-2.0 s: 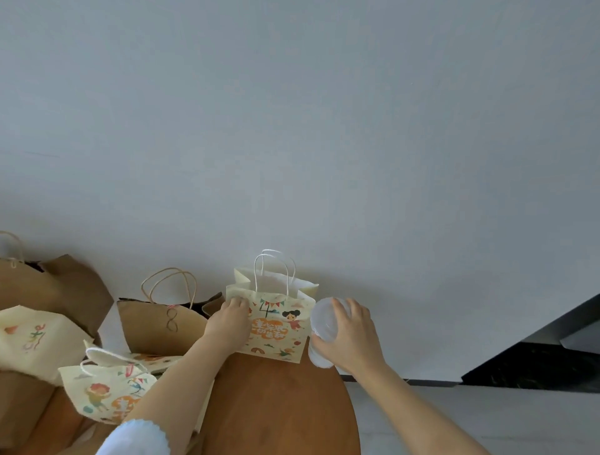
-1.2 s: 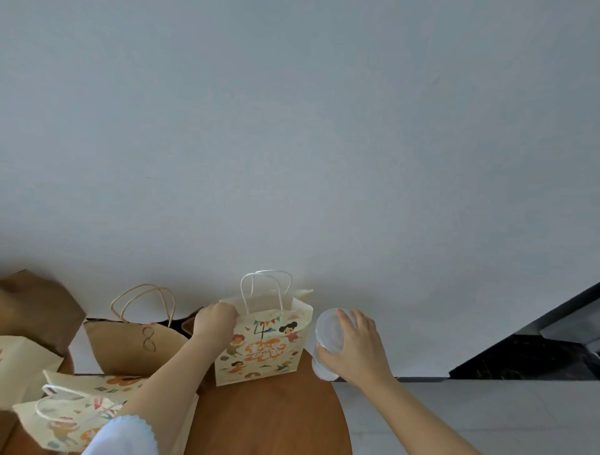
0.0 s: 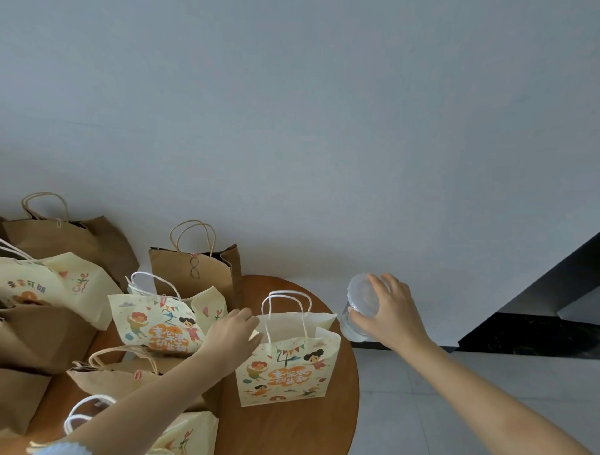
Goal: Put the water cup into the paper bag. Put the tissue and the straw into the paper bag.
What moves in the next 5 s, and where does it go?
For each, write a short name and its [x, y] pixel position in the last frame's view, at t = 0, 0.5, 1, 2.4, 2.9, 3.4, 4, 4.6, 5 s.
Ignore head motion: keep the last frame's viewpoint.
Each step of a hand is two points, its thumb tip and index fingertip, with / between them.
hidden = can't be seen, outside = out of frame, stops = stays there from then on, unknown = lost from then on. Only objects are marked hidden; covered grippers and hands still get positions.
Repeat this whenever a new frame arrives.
clear plastic cup with lid: [360, 307] [359, 296] [313, 305] hidden hidden hidden hidden hidden hidden
cream cartoon-printed paper bag marked 4: [286, 364] [285, 362] [282, 359] [277, 350] [281, 351] [285, 351] [271, 388] stops
left hand: [267, 323]/[263, 313] [279, 335]/[275, 312] [278, 371]/[268, 308] [272, 376]/[260, 313] unknown
right hand: [349, 306]/[368, 272] [348, 299]/[366, 260] [305, 327]/[309, 272] [303, 364]/[274, 343] unknown

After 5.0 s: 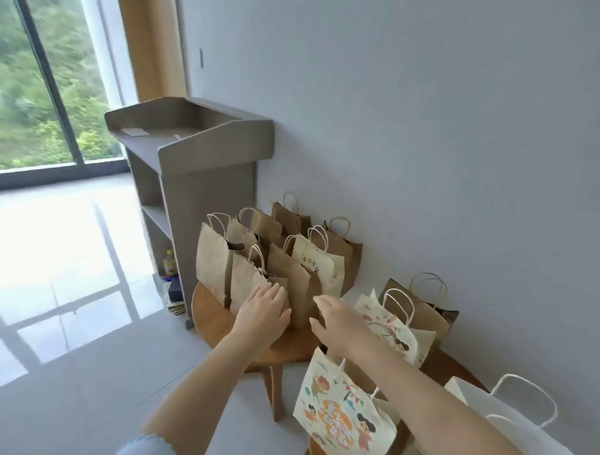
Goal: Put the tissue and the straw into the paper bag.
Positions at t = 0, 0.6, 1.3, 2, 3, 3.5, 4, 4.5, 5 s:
left hand: [292, 301]/[286, 277] [76, 252]/[72, 235] [83, 181]/[79, 171] [113, 145]/[113, 142] [126, 131]/[128, 129] [132, 132]/[132, 135] [127, 134]/[127, 133] [127, 127]/[129, 129] [128, 133]/[133, 133]
right hand: [310, 311]/[312, 289] [113, 252]/[121, 243] [103, 174]/[109, 167] [127, 145]/[134, 142] [177, 138]/[179, 139] [178, 140]/[181, 137] [178, 135]/[181, 135] stops

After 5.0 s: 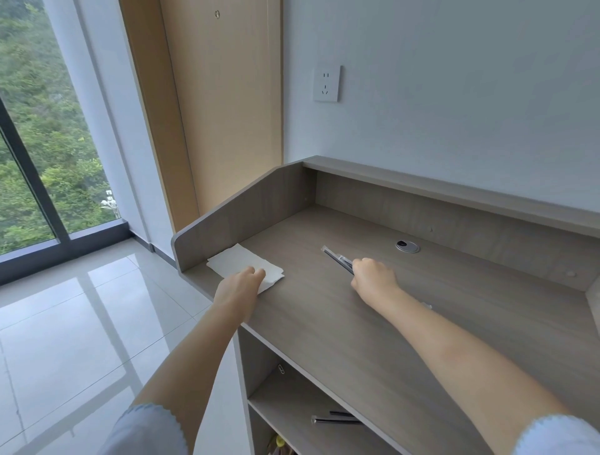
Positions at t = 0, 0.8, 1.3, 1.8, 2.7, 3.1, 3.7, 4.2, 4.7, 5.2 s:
white tissue: [246, 265] [245, 265] [264, 253] [327, 258] [385, 264] [499, 257] hidden hidden hidden hidden
black straw in clear wrapper: [375, 278] [368, 273] [349, 247] [344, 246] [405, 256] [524, 246] hidden hidden hidden hidden
left hand: [243, 286]/[254, 282] [248, 280]/[246, 271] [259, 250]/[261, 253] [314, 227]/[317, 228] [387, 279]/[392, 276] [423, 258]/[419, 250] unknown
right hand: [361, 273]/[361, 268] [355, 265]/[355, 263] [344, 248]/[346, 245] [336, 247]/[342, 244] [400, 245]/[396, 244] [518, 237]/[533, 252] unknown

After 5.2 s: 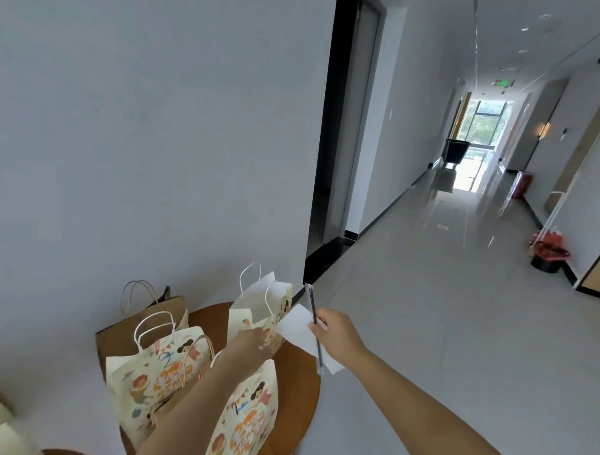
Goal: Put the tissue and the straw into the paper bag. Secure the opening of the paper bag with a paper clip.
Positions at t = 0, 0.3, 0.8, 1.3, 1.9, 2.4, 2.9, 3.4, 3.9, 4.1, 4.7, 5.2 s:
cream cartoon-printed paper bag marked 4: [261, 308] [261, 308] [261, 308] [273, 310] [272, 308] [267, 311] stops
white tissue: [308, 336] [310, 291] [295, 256] [261, 265] [257, 289] hidden hidden hidden hidden hidden hidden hidden
black straw in clear wrapper: [315, 328] [317, 284] [304, 247] [268, 257] [258, 280] [260, 303] [260, 303] [260, 303] hidden hidden hidden hidden
left hand: [269, 345]/[266, 333] [277, 311]/[271, 305] [258, 300]/[250, 294] [276, 308]/[243, 295] [277, 293]/[231, 301] [267, 305]/[228, 301] [239, 276]/[221, 277] [219, 278]/[190, 280] [145, 425]/outside outside unknown
right hand: [309, 319]/[316, 330] [309, 281]/[320, 286] [295, 248]/[307, 248] [262, 259]/[264, 261] [259, 283]/[256, 284] [266, 294]/[254, 290] [246, 261]/[239, 262] [218, 272]/[198, 266] [157, 392]/[114, 397] outside unknown

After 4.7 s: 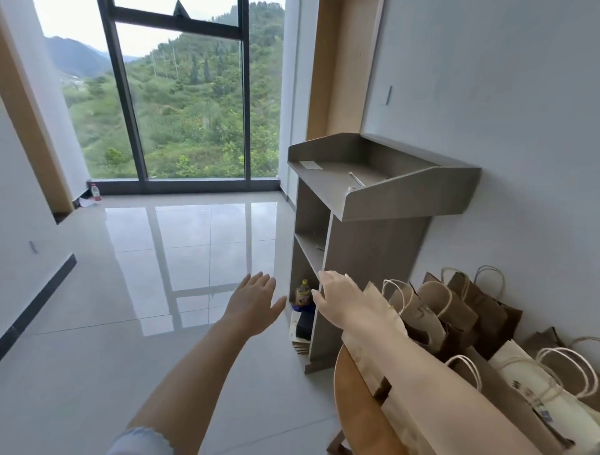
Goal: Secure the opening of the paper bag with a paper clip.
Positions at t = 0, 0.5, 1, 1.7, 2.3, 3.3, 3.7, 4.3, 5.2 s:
small paper clip: hidden hidden hidden hidden hidden [367, 175] [381, 169] [422, 246] outside
left hand: [287, 293]/[276, 273] [278, 219]/[270, 212] [298, 189]/[298, 184] [340, 184]/[342, 180] [346, 187]/[348, 185] [347, 181]/[347, 182] [369, 173]/[372, 174] [406, 219]/[426, 223] outside
right hand: [314, 287]/[318, 275] [299, 215]/[304, 209] [317, 186]/[324, 188] [364, 186]/[363, 185] [358, 189]/[361, 191] [366, 176]/[367, 176] [382, 167]/[382, 170] [422, 244]/[422, 247] outside

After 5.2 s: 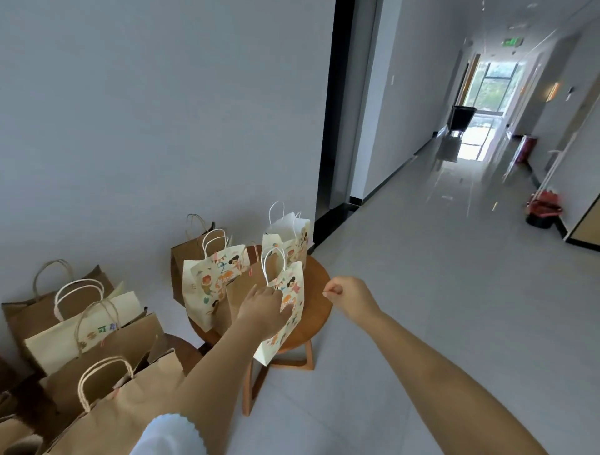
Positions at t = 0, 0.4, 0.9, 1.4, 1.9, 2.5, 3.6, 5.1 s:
small paper clip: [324, 294] [333, 235] [322, 217] [311, 220] [297, 220] [293, 221] [289, 221] [289, 228]
left hand: [291, 302]/[279, 298] [309, 239]/[300, 240] [304, 225]/[294, 228] [300, 230]/[292, 237] [292, 242]/[277, 239] [285, 234]/[276, 232] [287, 234]/[281, 238] [285, 232]/[281, 240]
right hand: [326, 291]/[324, 293] [334, 232]/[332, 234] [323, 215]/[321, 218] [311, 218]/[309, 220] [296, 218]/[295, 220] [293, 219]/[290, 221] [288, 218]/[285, 220] [288, 224]/[286, 229]

